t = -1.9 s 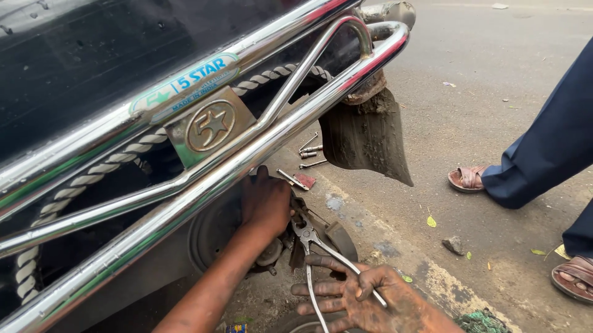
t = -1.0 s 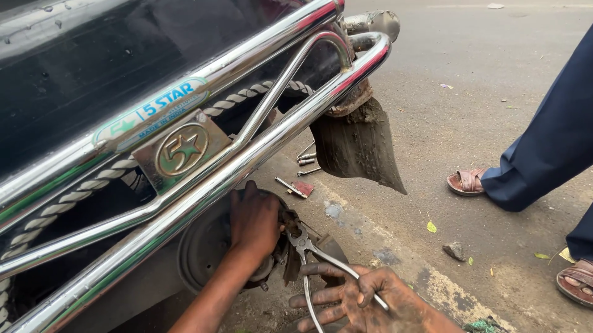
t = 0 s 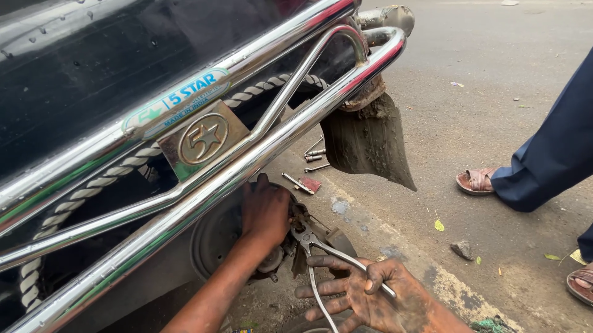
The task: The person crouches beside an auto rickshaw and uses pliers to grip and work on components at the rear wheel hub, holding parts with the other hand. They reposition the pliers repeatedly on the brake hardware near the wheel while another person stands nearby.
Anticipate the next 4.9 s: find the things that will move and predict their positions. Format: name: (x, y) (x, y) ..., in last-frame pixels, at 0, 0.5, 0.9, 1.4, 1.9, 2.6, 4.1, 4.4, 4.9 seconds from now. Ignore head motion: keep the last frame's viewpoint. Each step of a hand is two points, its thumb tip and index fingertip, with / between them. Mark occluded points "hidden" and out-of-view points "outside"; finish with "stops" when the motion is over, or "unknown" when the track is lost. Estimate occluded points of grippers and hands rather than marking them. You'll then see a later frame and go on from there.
steel pliers: (321, 257) (319, 255) (320, 258) (320, 255) (321, 263) (318, 259) (355, 221) (345, 217) (334, 202)
right hand: (373, 282)/(312, 265) (365, 276)/(312, 260) (365, 276)/(308, 261) (363, 277)/(313, 263) (366, 293)/(307, 274) (370, 273)/(310, 263) (407, 234)/(380, 221) (392, 212)/(352, 215) (374, 190)/(351, 205)

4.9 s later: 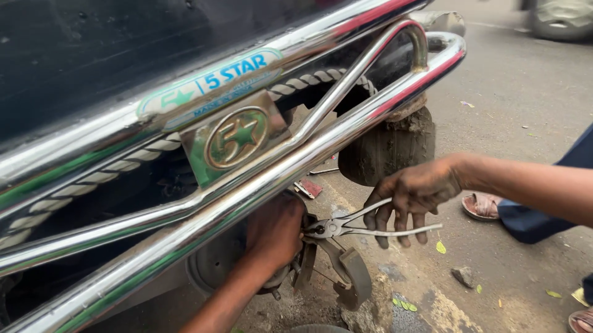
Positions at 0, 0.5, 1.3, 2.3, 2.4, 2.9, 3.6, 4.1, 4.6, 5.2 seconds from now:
steel pliers: (354, 223) (355, 230) (346, 282) (317, 284) (319, 281) (334, 287) (330, 288) (320, 284) (317, 276) (324, 280)
right hand: (401, 217)/(371, 228) (381, 241)/(377, 238) outside/(361, 283) (341, 332)/(322, 288) (343, 331)/(325, 288) (363, 327)/(346, 307) outside/(336, 298) outside/(324, 287) (337, 322)/(331, 295) outside/(338, 309)

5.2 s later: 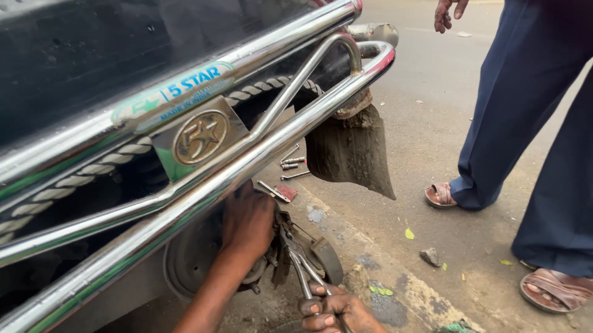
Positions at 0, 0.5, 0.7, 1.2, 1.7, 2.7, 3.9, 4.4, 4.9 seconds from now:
steel pliers: (304, 268) (319, 273) (342, 260) (324, 235) (320, 236) (318, 229) (322, 234) (319, 235) (315, 234)
right hand: (329, 312)/(320, 292) (368, 317)/(328, 293) (384, 306)/(361, 274) (379, 259)/(335, 232) (371, 266)/(330, 233) (355, 242)/(332, 219) (376, 259)/(330, 231) (371, 272)/(331, 232) (358, 256)/(331, 227)

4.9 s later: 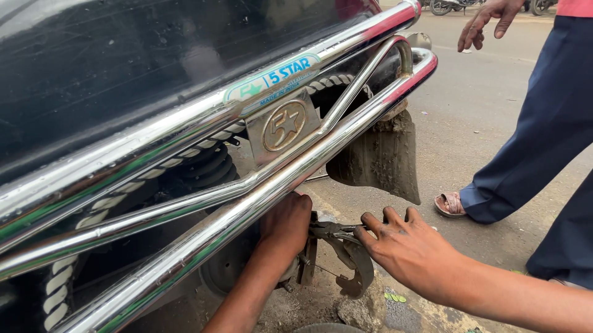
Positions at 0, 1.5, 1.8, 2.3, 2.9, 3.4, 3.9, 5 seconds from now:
steel pliers: (348, 232) (359, 225) (351, 229) (351, 225) (344, 231) (348, 253) (351, 318) (339, 249)
right hand: (392, 255)/(364, 226) (412, 240)/(372, 224) (408, 243)/(360, 223) (390, 243)/(362, 221) (387, 246)/(350, 226) (377, 278)/(357, 259) (369, 303)/(366, 282) (348, 272)/(355, 261)

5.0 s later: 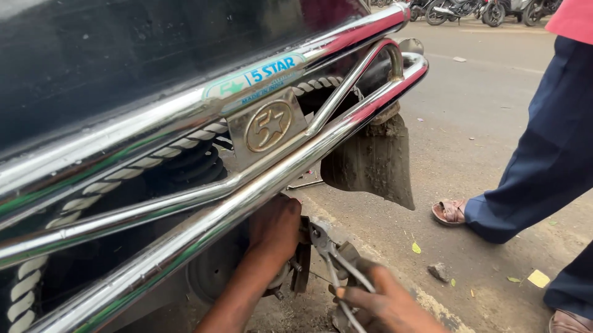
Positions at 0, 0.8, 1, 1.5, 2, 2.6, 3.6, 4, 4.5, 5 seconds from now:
steel pliers: (335, 260) (386, 215) (397, 205) (365, 254) (356, 256) (342, 248) (336, 249) (341, 249) (336, 252) (344, 251)
left hand: (287, 219)/(292, 216) (344, 205)/(332, 201) (317, 224)/(306, 224) (297, 242)/(287, 212) (289, 234)/(291, 218) (288, 233)/(290, 224) (289, 236)/(289, 225) (290, 235)/(290, 225) (288, 231)/(288, 218) (288, 227)/(288, 212)

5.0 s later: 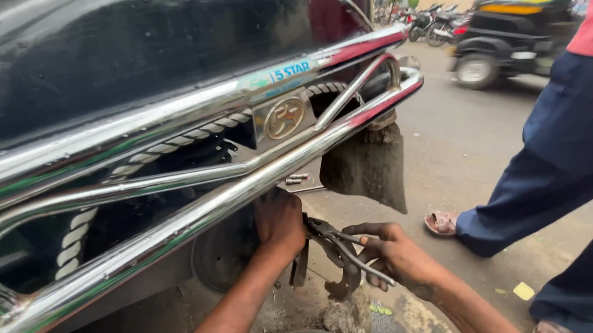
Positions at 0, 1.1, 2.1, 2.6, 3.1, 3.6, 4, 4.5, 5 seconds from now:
steel pliers: (343, 244) (327, 254) (318, 252) (316, 252) (313, 254) (331, 261) (330, 263) (338, 270) (329, 257)
left hand: (290, 219)/(292, 206) (293, 218)/(296, 210) (294, 215)/(295, 206) (295, 208)/(293, 205) (297, 206)/(293, 205) (288, 213)/(291, 207) (301, 211)/(302, 202) (293, 220)/(297, 206) (294, 213)/(295, 204)
right hand: (364, 242)/(348, 235) (319, 279)/(336, 246) (320, 286)/(337, 250) (313, 285)/(336, 252) (304, 280)/(332, 250) (309, 278)/(335, 243) (333, 295)/(341, 275) (363, 311)/(344, 281) (365, 284)/(338, 265)

